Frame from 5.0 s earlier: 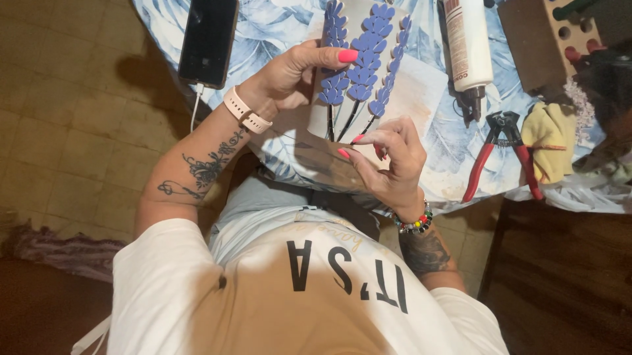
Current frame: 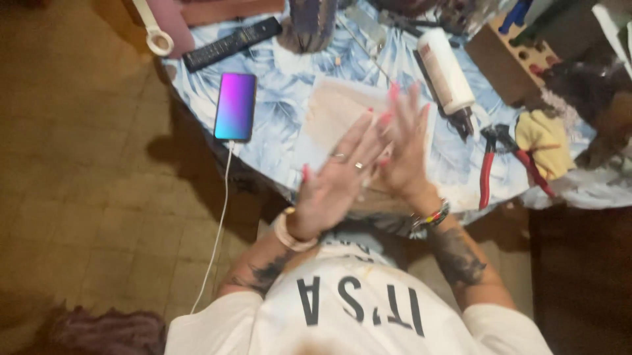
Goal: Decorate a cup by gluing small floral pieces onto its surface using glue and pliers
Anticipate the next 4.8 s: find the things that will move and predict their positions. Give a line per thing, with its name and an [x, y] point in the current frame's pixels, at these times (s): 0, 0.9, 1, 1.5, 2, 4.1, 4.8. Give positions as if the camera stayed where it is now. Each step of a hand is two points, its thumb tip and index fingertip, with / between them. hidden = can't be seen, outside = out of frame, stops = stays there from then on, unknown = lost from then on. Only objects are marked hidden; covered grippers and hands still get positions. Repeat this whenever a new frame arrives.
stained sheet of paper: [357, 133] [357, 133] [374, 115] [369, 114] [403, 73] hidden hidden
white glue bottle: [446, 77] [446, 77] [446, 77] [446, 77] [446, 77] [446, 77] [470, 43]
left hand: [303, 161]/[371, 120] [306, 138]/[280, 113] [300, 138]/[274, 115] [303, 141]/[298, 114] [276, 106]/[287, 97] [364, 112]/[367, 96] [452, 56]/[481, 29]
right hand: [381, 156]/[377, 113] [446, 119]/[452, 114] [441, 122]/[442, 117] [431, 133]/[432, 115] [466, 121]/[466, 102] [491, 54]/[481, 64] [537, 51]/[539, 47]

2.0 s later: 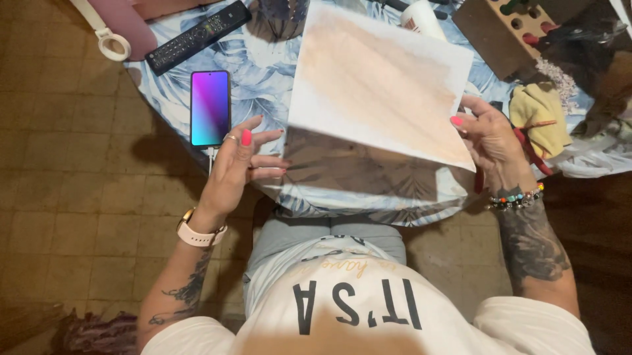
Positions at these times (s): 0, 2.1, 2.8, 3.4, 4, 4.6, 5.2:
white glue bottle: [423, 20] [423, 20] [455, 35] [287, 83] [335, 82] [404, 120] [422, 140]
red-handled pliers: [523, 148] [523, 148] [523, 148] [523, 148] [523, 148] [513, 119] [462, 129]
left hand: [248, 136]/[262, 117] [344, 128]/[347, 108] [434, 54]/[462, 24] [304, 133]/[272, 111] [322, 143]/[306, 112] [370, 183]/[363, 140] [374, 197]/[391, 135]
right hand: [452, 124]/[451, 103] [475, 46]/[466, 56] [522, 45]/[524, 40] [314, 44]/[318, 32] [464, 67]/[478, 44] [490, 148]/[502, 158] [461, 173]/[441, 175]

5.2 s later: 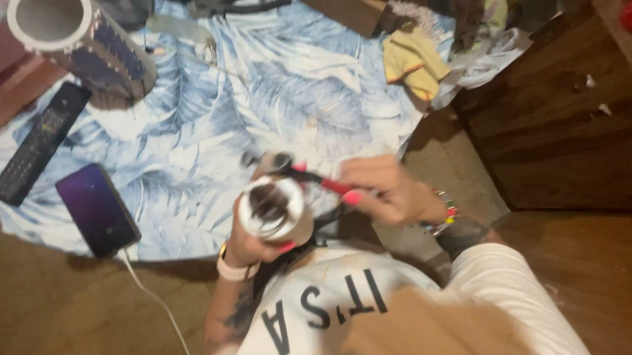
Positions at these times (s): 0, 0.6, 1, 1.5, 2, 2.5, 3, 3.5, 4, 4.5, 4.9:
white glue bottle: [276, 212] [156, 314] [118, 352] outside outside outside outside outside [118, 335] [149, 314] [151, 308]
red-handled pliers: [311, 177] [165, 263] [127, 312] outside outside outside outside [112, 339] [124, 307] [144, 303] [154, 288]
yellow cloth: [414, 65] [401, 59] [385, 70] [221, 221] [379, 75] [157, 218] [133, 128] [209, 88] [348, 67] [277, 38] [375, 62]
left hand: [291, 245]/[281, 170] [155, 298]/[175, 271] [131, 325]/[138, 299] outside/[120, 347] outside/[115, 349] outside [80, 346]/[106, 336] [87, 325]/[121, 319] [122, 300]/[135, 293] [133, 286]/[152, 289] [130, 272]/[166, 274]
right hand: [348, 198]/[338, 197] [405, 71]/[414, 57] [393, 92]/[396, 76] [250, 231]/[207, 234] [384, 93]/[363, 79] [179, 234]/[145, 239] [153, 148]/[125, 136] [230, 112]/[204, 102] [345, 83]/[332, 60] [282, 53]/[265, 35] [371, 71]/[364, 54]

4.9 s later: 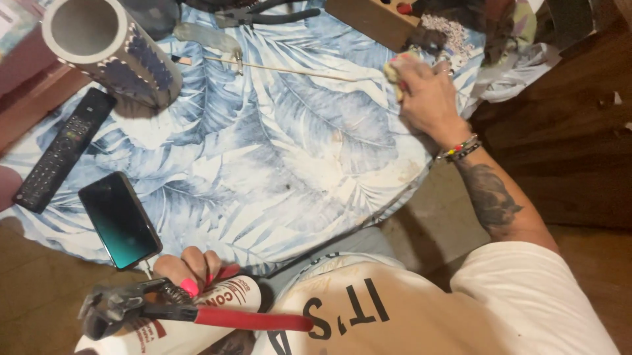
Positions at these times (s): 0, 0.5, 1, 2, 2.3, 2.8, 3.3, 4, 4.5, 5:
white glue bottle: [173, 325] [193, 319] [199, 305] [291, 100] [296, 90] [246, 51] [294, 24] [345, 48] [338, 68] [338, 68]
red-handled pliers: [178, 306] [158, 327] [240, 270] [307, 58] [313, 57] [295, 65] [288, 77] stops
yellow cloth: [404, 73] [351, 159] [420, 91] [426, 66] stops
left hand: [155, 290]/[189, 291] [144, 313]/[185, 306] [216, 297]/[210, 256] [298, 80]/[294, 77] [302, 69]/[297, 68] [261, 21]/[236, 2] [306, 30]/[321, 8] [369, 68]/[380, 43] [218, 272]/[219, 129] [204, 287]/[264, 189]
right hand: [397, 82]/[391, 63] [368, 171]/[343, 168] [370, 132]/[363, 102] [351, 40]/[350, 55] [339, 41]/[341, 39] [305, 41]/[298, 34] [394, 90]/[374, 60] [434, 116]/[418, 94] [310, 106]/[283, 55] [285, 233]/[247, 209]

